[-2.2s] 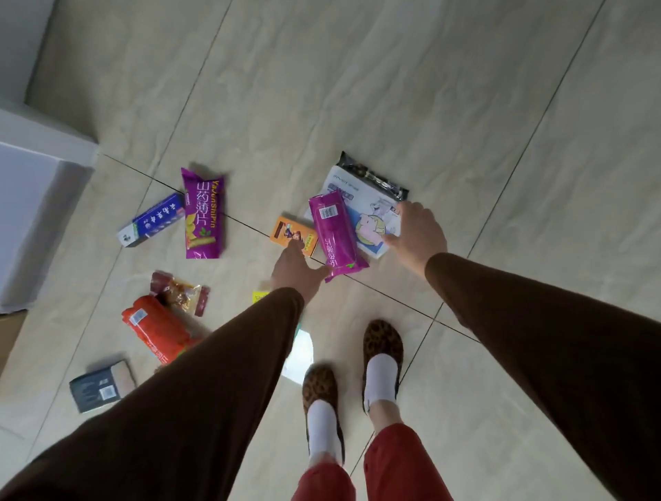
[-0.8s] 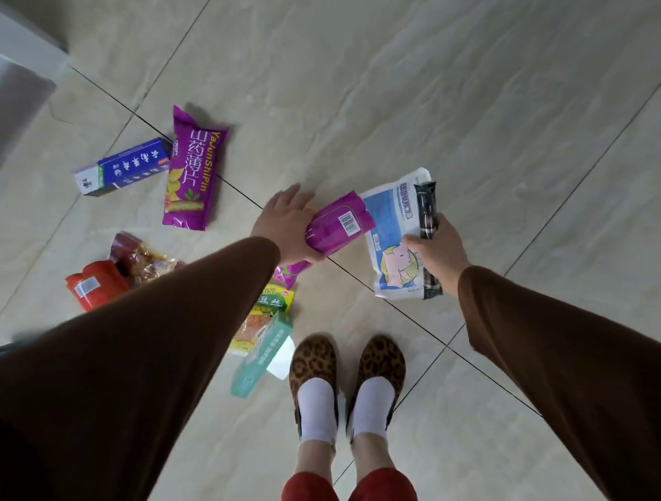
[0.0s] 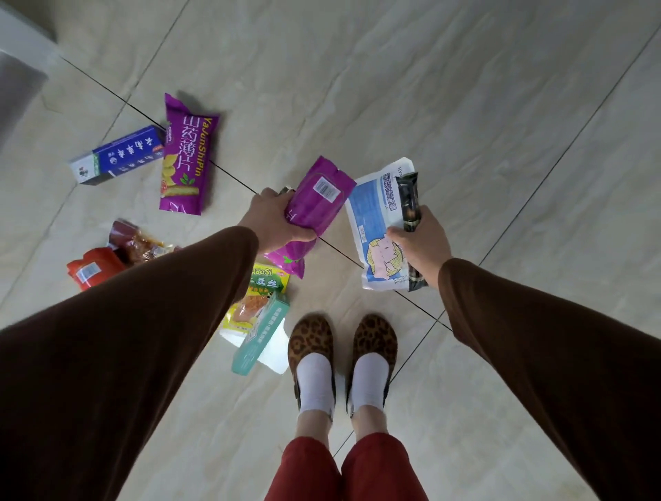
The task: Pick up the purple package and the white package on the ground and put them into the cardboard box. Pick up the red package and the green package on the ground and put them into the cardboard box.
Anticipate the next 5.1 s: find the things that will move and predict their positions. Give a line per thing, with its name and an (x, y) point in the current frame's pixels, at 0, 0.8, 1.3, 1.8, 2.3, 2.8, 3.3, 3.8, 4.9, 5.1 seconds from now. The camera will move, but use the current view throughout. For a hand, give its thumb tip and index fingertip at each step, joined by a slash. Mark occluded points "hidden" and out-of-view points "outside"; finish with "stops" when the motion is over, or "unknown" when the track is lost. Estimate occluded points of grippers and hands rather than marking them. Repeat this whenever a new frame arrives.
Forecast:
purple chip bag: (312, 212) (108, 385) outside outside outside outside outside outside stops
white and blue cartoon pouch: (380, 225) (219, 321) outside outside outside outside outside outside stops
black stick sachet: (411, 219) (184, 393) outside outside outside outside outside outside hidden hidden
small orange box: (286, 193) outside outside outside outside outside outside outside outside outside
left hand: (317, 236)/(305, 207) (63, 500)/(12, 431) outside outside outside outside outside outside outside outside
right hand: (389, 232)/(400, 221) (170, 412)/(191, 374) outside outside outside outside outside outside outside outside

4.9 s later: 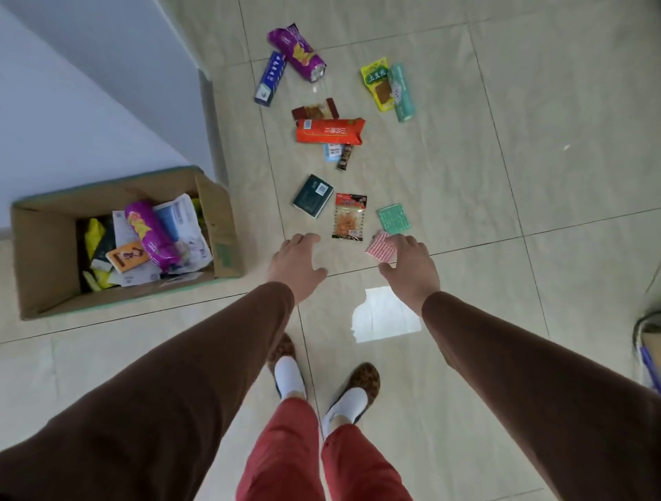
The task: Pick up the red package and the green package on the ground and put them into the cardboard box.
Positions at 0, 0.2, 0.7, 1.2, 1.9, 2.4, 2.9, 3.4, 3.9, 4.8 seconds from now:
clear snack packet with red top: (349, 217) (349, 217) (349, 217) (351, 215) (321, 189) (322, 196) (310, 187) (310, 186) (290, 211) (128, 301)
dark green box: (313, 195) (313, 195) (313, 195) (313, 195) (311, 193) (310, 200) (300, 194) (300, 192) (278, 221) (113, 311)
red and white striped packet: (381, 247) (381, 247) (381, 247) (380, 254) (391, 227) (371, 207) (329, 150) (338, 152) (342, 191) (196, 278)
small green packet: (393, 218) (393, 218) (393, 218) (393, 218) (392, 237) (362, 204) (318, 148) (326, 148) (322, 191) (178, 270)
red chip bag: (330, 131) (330, 131) (330, 131) (330, 131) (330, 131) (330, 131) (318, 129) (324, 131) (327, 164) (189, 241)
left hand: (324, 267)/(317, 237) (341, 246)/(331, 221) (352, 231)/(339, 219) (355, 228)/(333, 220) (326, 197)/(310, 190) (328, 199)/(309, 200) (315, 188)/(301, 188) (317, 186)/(301, 187) (302, 205)/(280, 211) (103, 314)/(82, 317)
right hand: (385, 264)/(389, 243) (394, 247)/(395, 227) (386, 237)/(377, 224) (382, 242)/(383, 244) (391, 226)/(388, 207) (368, 200)/(370, 195) (329, 149)/(328, 133) (334, 146)/(342, 136) (330, 178)/(339, 177) (129, 283)/(154, 261)

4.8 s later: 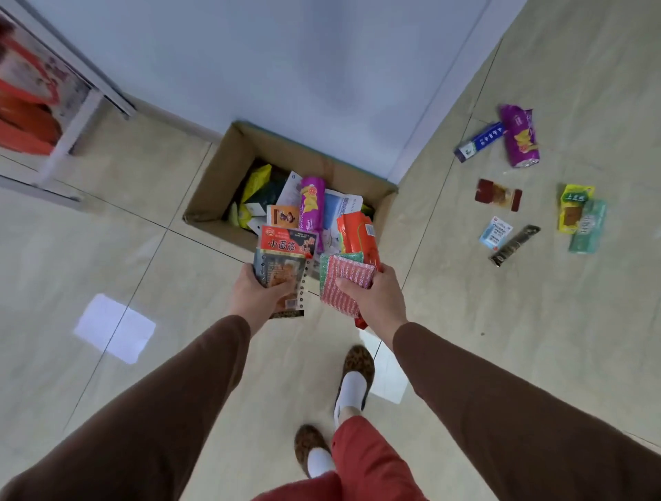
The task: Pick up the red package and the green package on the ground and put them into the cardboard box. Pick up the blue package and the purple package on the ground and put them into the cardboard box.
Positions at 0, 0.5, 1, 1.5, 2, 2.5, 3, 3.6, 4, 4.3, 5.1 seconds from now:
clear snack packet with red top: (284, 269) (271, 195) (289, 204) stops
dark green box: (268, 269) (255, 191) (268, 201) stops
red and white striped packet: (347, 285) (323, 233) (287, 240) stops
small green packet: (333, 267) (317, 211) (303, 228) stops
red chip bag: (360, 250) (352, 210) (344, 227) stops
black stick sachet: (514, 245) (514, 245) (514, 245) (514, 245) (514, 245) (514, 245) (514, 245) (514, 245) (517, 238) (517, 227) (503, 229)
teal toothpaste box: (588, 226) (588, 226) (588, 226) (588, 226) (588, 226) (588, 226) (588, 226) (588, 226) (588, 227) (593, 217) (562, 213)
yellow snack packet: (573, 207) (573, 207) (573, 207) (573, 207) (573, 207) (573, 207) (573, 207) (573, 207) (573, 207) (573, 207) (537, 190)
left hand: (292, 285)/(271, 274) (259, 196)/(236, 184) (244, 218)/(242, 195) (318, 251)/(324, 227) (509, 336)/(509, 311) (605, 293)/(599, 269) (635, 269)/(620, 247) (557, 244)/(542, 229) (520, 248)/(511, 235) (520, 235)/(514, 230) (511, 237)/(495, 230)
right hand: (338, 279)/(360, 269) (285, 209)/(318, 202) (292, 246)/(307, 240) (377, 296)/(386, 282) (564, 380)/(567, 362) outside outside (625, 231)/(640, 226) (575, 225)/(596, 224) (582, 216)/(588, 221) (555, 210)/(564, 207)

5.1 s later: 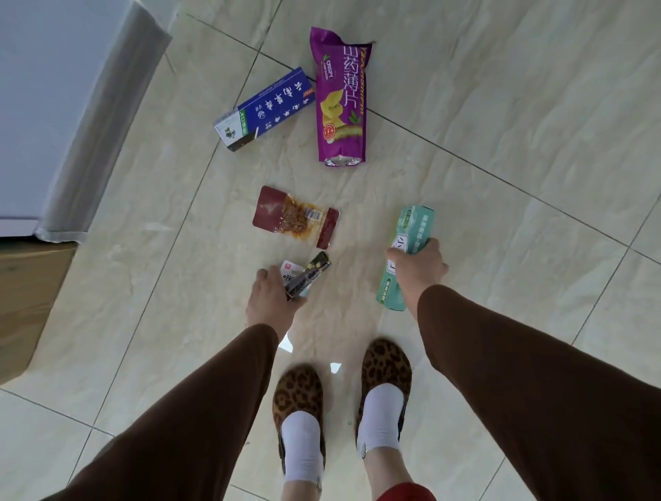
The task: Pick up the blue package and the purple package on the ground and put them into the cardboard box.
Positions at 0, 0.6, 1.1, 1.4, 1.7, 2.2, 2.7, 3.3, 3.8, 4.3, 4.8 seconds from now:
small blue and white sachet: (293, 277) (241, 144) (276, 156) (268, 157) (238, 154) (256, 169) (212, 237) outside outside outside outside
black stick sachet: (307, 276) (232, 112) (280, 127) (273, 131) (235, 118) (251, 130) (192, 196) outside outside outside outside
teal toothpaste box: (405, 257) (283, 230) (278, 229) (283, 230) (288, 133) (320, 126) (267, 234) outside outside outside outside
yellow snack packet: (349, 218) (284, 192) (286, 197) (292, 195) (315, 96) (335, 89) (296, 200) outside outside outside outside
blue toothpaste box: (265, 108) (265, 108) (270, 96) (258, 97) (208, 89) (225, 108) (157, 165) outside outside outside outside
purple chip bag: (341, 98) (341, 98) (341, 98) (341, 98) (341, 98) (350, 82) (313, 170) outside outside outside outside
left hand: (305, 296)/(282, 282) (231, 150)/(219, 146) (270, 151)/(266, 136) (259, 149)/(251, 136) (228, 143)/(215, 131) (248, 154)/(239, 147) (195, 232)/(182, 220) outside outside outside outside
right hand: (389, 252)/(413, 245) (283, 244)/(295, 181) (278, 244)/(313, 202) (273, 224)/(303, 219) (271, 123)/(318, 115) (303, 122)/(342, 122) (234, 227)/(289, 215) outside outside outside outside

